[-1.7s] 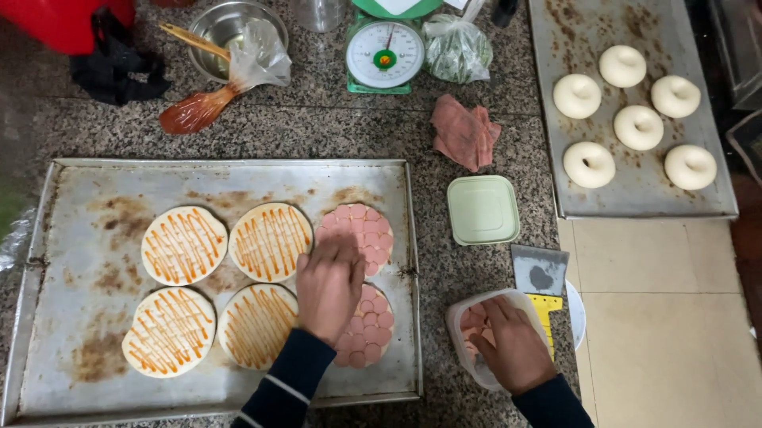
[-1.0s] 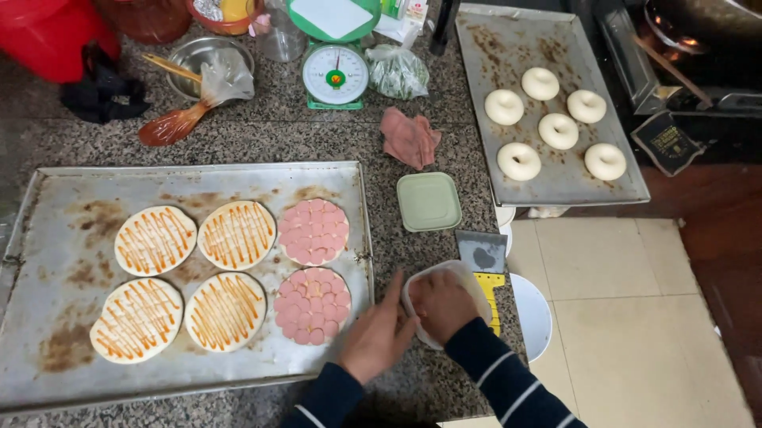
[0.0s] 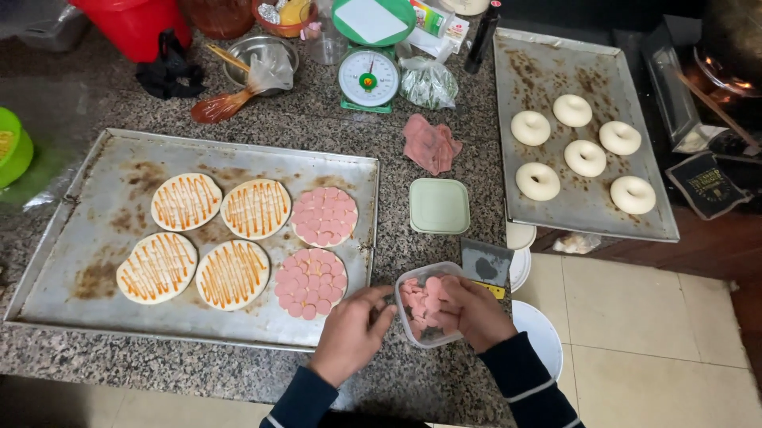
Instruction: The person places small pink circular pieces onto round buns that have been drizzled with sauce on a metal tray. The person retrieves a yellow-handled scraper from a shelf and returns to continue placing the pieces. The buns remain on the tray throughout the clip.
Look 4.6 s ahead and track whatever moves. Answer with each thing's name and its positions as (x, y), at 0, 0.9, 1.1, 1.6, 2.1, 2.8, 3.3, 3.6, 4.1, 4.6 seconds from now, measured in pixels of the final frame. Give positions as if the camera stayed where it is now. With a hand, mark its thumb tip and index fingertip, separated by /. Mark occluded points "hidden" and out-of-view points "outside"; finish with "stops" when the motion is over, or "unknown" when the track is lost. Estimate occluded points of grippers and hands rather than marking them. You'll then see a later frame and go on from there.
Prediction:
handful of pink sausage slices: (436, 297) (256, 245) (274, 220) (292, 210) (290, 209) (286, 203) (291, 213) (289, 213) (270, 211) (271, 215)
left hand: (395, 307)/(383, 325) (216, 215)/(213, 223) (213, 186)/(213, 194) (261, 182)/(253, 190) (261, 178)/(251, 179) (237, 183)/(235, 191) (256, 185)/(249, 196) (255, 189)/(249, 196) (250, 192)/(253, 196) (246, 194)/(249, 196)
right hand: (445, 281)/(431, 277) (258, 232)/(256, 246) (273, 215)/(273, 219) (293, 202)/(292, 205) (295, 200)/(292, 202) (287, 197)/(285, 203) (293, 206)/(291, 212) (292, 207)/(289, 211) (270, 205)/(272, 206) (278, 205)/(273, 206)

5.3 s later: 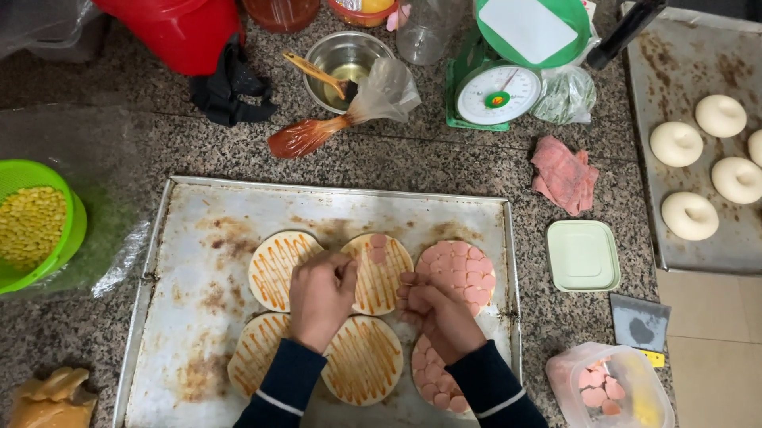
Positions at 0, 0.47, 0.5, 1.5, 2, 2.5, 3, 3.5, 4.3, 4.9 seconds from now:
handful of pink sausage slices: (411, 291) (413, 291) (413, 291) (408, 307) (418, 297) (419, 300) (407, 318) (420, 301) (400, 298) (406, 281)
pink sausage slice: (350, 266) (375, 268) stops
pink sausage slice: hidden hidden hidden (399, 300) (376, 284) stops
pink sausage slice: hidden hidden hidden hidden hidden hidden hidden hidden (393, 286) (362, 241)
left hand: (356, 263)/(355, 276) (372, 270)/(366, 283) (373, 270)/(366, 283) (398, 302)/(400, 297) (378, 289)/(376, 297) (372, 283)/(366, 290) (402, 308)/(401, 302) (371, 301)/(367, 315) (394, 289)/(385, 284) (357, 243)/(359, 245)
right hand: (414, 291)/(403, 279) (422, 285)/(409, 278) (422, 285)/(410, 281) (410, 291)/(399, 292) (421, 294)/(425, 297) (416, 300)/(423, 300) (409, 295)/(402, 301) (428, 290)/(421, 293) (403, 289)/(398, 289) (406, 289)/(395, 272)

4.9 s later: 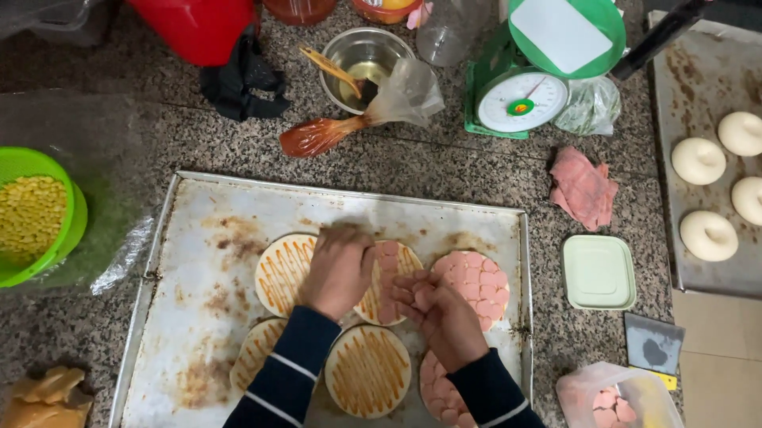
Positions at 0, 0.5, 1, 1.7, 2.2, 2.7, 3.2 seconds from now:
yellow-handled scraper: (652, 355) (652, 355) (652, 355) (652, 355) (614, 343) outside outside
handful of pink sausage slices: (419, 292) (425, 294) (655, 414) hidden hidden hidden hidden
left hand: (369, 250)/(371, 252) (367, 235)/(362, 235) (412, 326)/(408, 331) outside (607, 369)/(609, 339) unknown
right hand: (419, 301)/(408, 282) (430, 287)/(418, 277) (708, 421)/(647, 384) outside outside outside outside

